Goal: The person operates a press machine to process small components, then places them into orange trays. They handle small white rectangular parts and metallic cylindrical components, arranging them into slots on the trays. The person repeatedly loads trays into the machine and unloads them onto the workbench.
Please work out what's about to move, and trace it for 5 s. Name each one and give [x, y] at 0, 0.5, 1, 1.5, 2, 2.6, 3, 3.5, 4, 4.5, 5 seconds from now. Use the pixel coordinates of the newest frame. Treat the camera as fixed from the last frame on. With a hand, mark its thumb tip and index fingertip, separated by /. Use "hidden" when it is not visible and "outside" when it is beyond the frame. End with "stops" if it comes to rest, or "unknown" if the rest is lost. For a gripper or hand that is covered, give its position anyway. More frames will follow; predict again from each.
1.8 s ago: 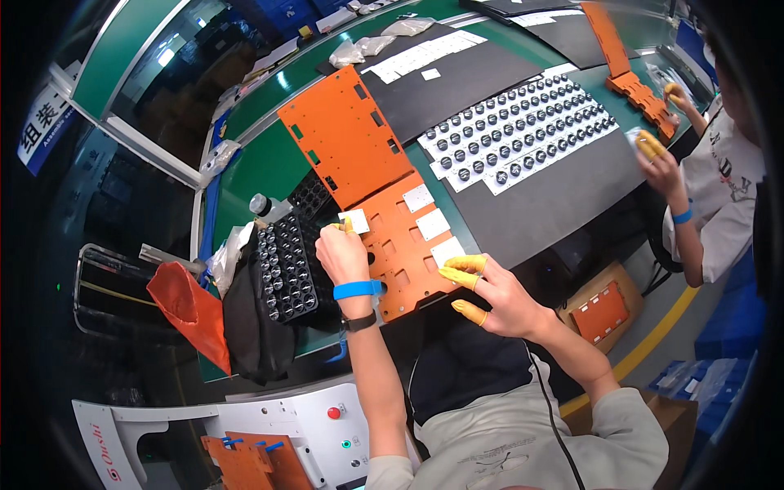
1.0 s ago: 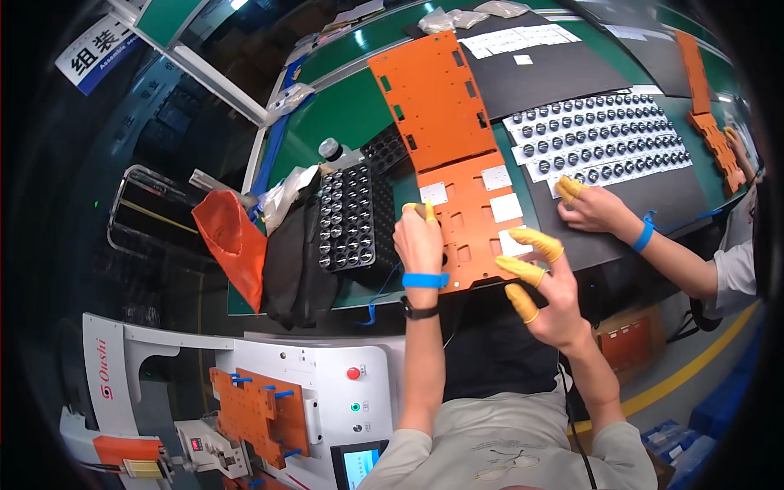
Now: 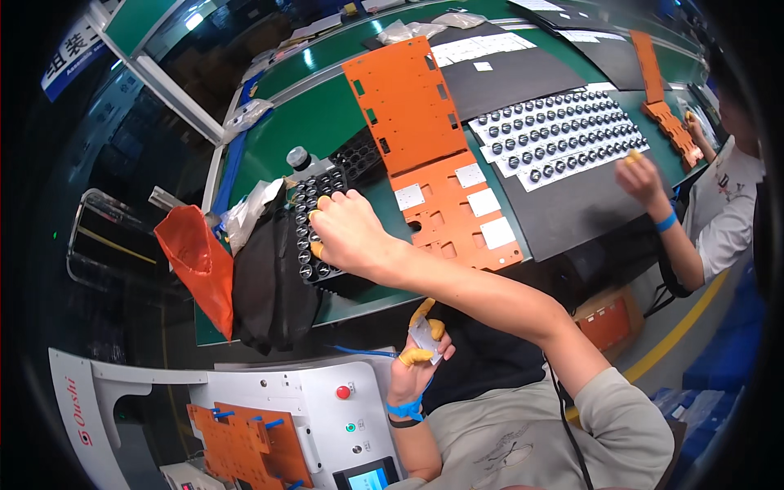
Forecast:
small white rectangular plate: [424, 339] [433, 314] [433, 290] [441, 298] [453, 301] [468, 297] [496, 292] [532, 286] [496, 286] [447, 247] [420, 218]
small white rectangular plate: hidden hidden [417, 318] [432, 332] [439, 333] [445, 320] [468, 308] [426, 320] [418, 305] [409, 289] hidden
dark metallic cylindrical component: hidden [418, 274] [450, 295] [459, 305] [465, 308] [471, 301] hidden hidden hidden hidden hidden
left hand: [423, 344]/[432, 307] [408, 313]/[445, 299] [422, 304]/[433, 277] [455, 322]/[443, 293] [464, 321]/[453, 301] [472, 306]/[458, 291] [490, 292]/[482, 283] [442, 295]/[447, 283] [449, 299]/[453, 285] [428, 258]/[423, 263] [406, 227]/[395, 233]
right hand: [319, 242]/[331, 229] [428, 287]/[427, 262] [459, 307]/[455, 285] [468, 316]/[472, 295] [475, 318]/[481, 300] [480, 321]/[489, 298] [491, 305]/[505, 294] [499, 298]/[520, 299] [468, 303]/[468, 266] [451, 304]/[452, 262] [466, 324]/[460, 285]

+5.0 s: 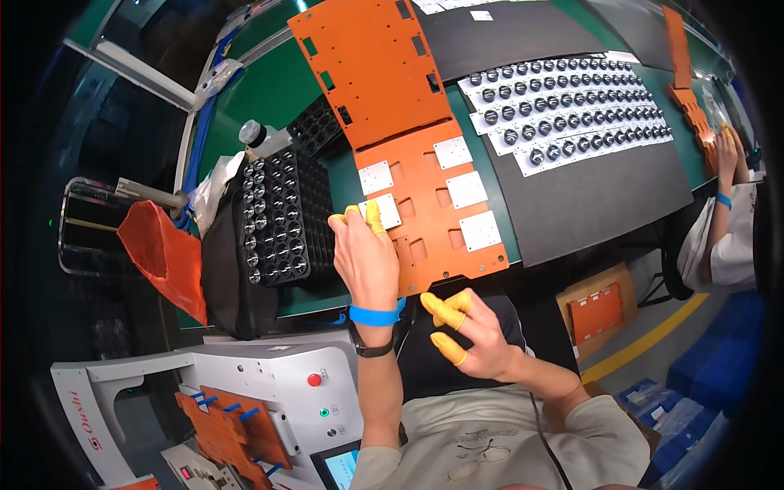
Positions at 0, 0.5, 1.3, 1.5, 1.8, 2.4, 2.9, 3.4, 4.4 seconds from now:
small white rectangular plate: hidden hidden hidden [400, 335] [366, 346] [378, 346] [410, 356] [411, 355] [395, 321]
dark metallic cylindrical component: hidden hidden hidden [273, 210] [272, 228] [388, 324] [413, 333] [420, 328] [394, 308]
left hand: [372, 214]/[360, 219] [379, 212]/[368, 223] [414, 305]/[400, 273] [423, 342]/[406, 304] [349, 357]/[358, 302] [397, 380]/[353, 301] [445, 371]/[395, 321] [448, 378]/[398, 328] [414, 330]/[374, 292]
right hand: [434, 336]/[427, 298] [418, 373]/[407, 343] [275, 226]/[280, 202] [270, 223]/[284, 201] [276, 243]/[289, 215] [402, 337]/[388, 309] [415, 342]/[412, 315] [424, 344]/[423, 316] [409, 322]/[398, 298]

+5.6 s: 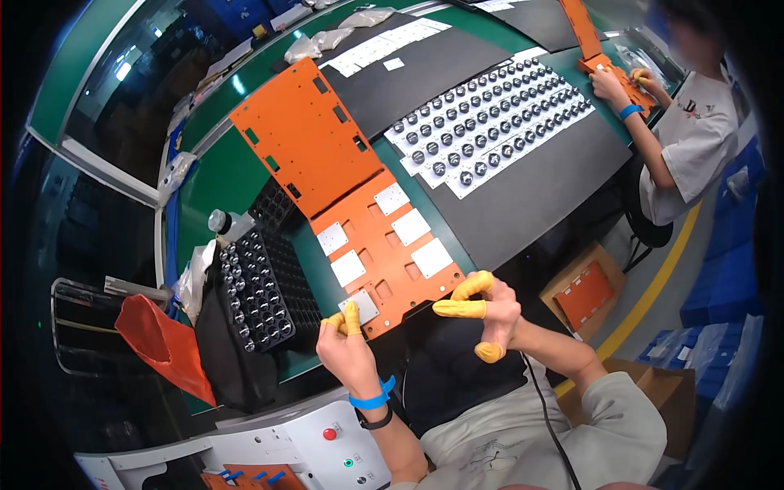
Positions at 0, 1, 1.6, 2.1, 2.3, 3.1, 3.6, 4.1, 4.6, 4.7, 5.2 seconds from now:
orange hinged tray with white label: [371, 230] [370, 228] [380, 249] [382, 239] [384, 241] [382, 249] [372, 252] [366, 253] [375, 253] [381, 259] [408, 309]
small white rectangular plate: [359, 307] [369, 292] hidden hidden hidden hidden hidden hidden hidden hidden hidden
left hand: [349, 307]/[345, 316] [364, 294]/[356, 316] [353, 313]/[369, 319] [365, 304]/[371, 309] [378, 306]/[380, 313] [373, 316]/[372, 316] [385, 336]/[362, 325] [374, 333]/[358, 328] [383, 331]/[367, 331] [392, 343]/[373, 342] [428, 419]/[398, 409]
right hand: [466, 351]/[442, 304] [302, 82]/[330, 65] [443, 277]/[421, 270] [436, 261]/[431, 210] [432, 239]/[432, 199] [415, 255]/[421, 214] [409, 261]/[420, 213] [406, 259]/[411, 235] [421, 252]/[411, 223] [435, 259]/[424, 228] [479, 318]/[460, 269]

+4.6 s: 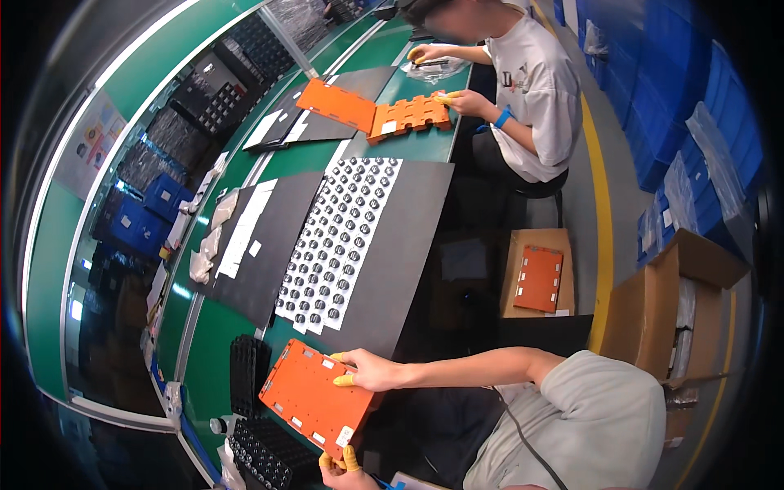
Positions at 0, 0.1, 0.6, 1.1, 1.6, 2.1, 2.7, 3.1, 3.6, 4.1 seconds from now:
orange hinged tray with white label: [316, 397] [318, 400] [337, 425] [288, 472] outside hidden hidden hidden outside hidden
left hand: [347, 444]/[341, 448] [354, 449]/[345, 453] [394, 487]/[371, 489] outside outside unknown
right hand: [335, 382]/[321, 366] [342, 383]/[327, 366] [374, 411]/[352, 385] [353, 474]/[301, 432] outside outside outside outside outside outside

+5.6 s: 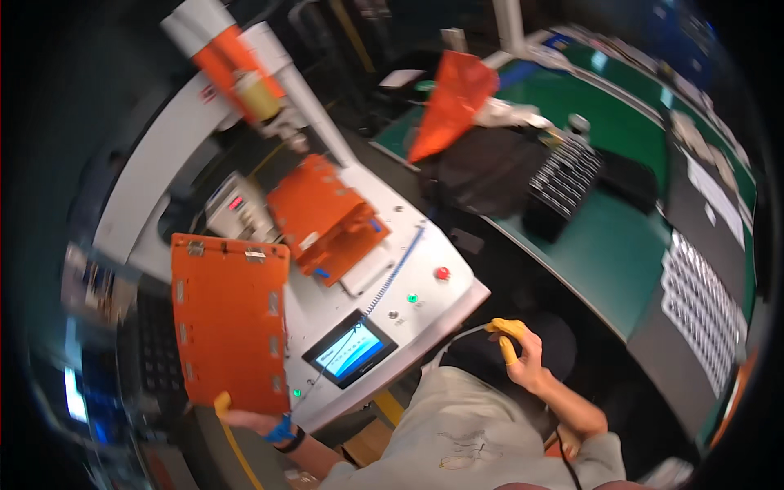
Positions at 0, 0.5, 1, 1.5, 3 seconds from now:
orange hinged tray: [232, 325] [557, 312] [584, 281] [583, 277] [608, 257]
left hand: [217, 391]/[218, 365] [457, 299]/[481, 292] [539, 295]/[553, 287] [542, 297]/[548, 284] [565, 295]/[561, 270]
right hand: [495, 341]/[493, 324] [506, 383]/[521, 353] [539, 350]/[541, 328] [556, 345]/[550, 338] [585, 306]/[608, 276]

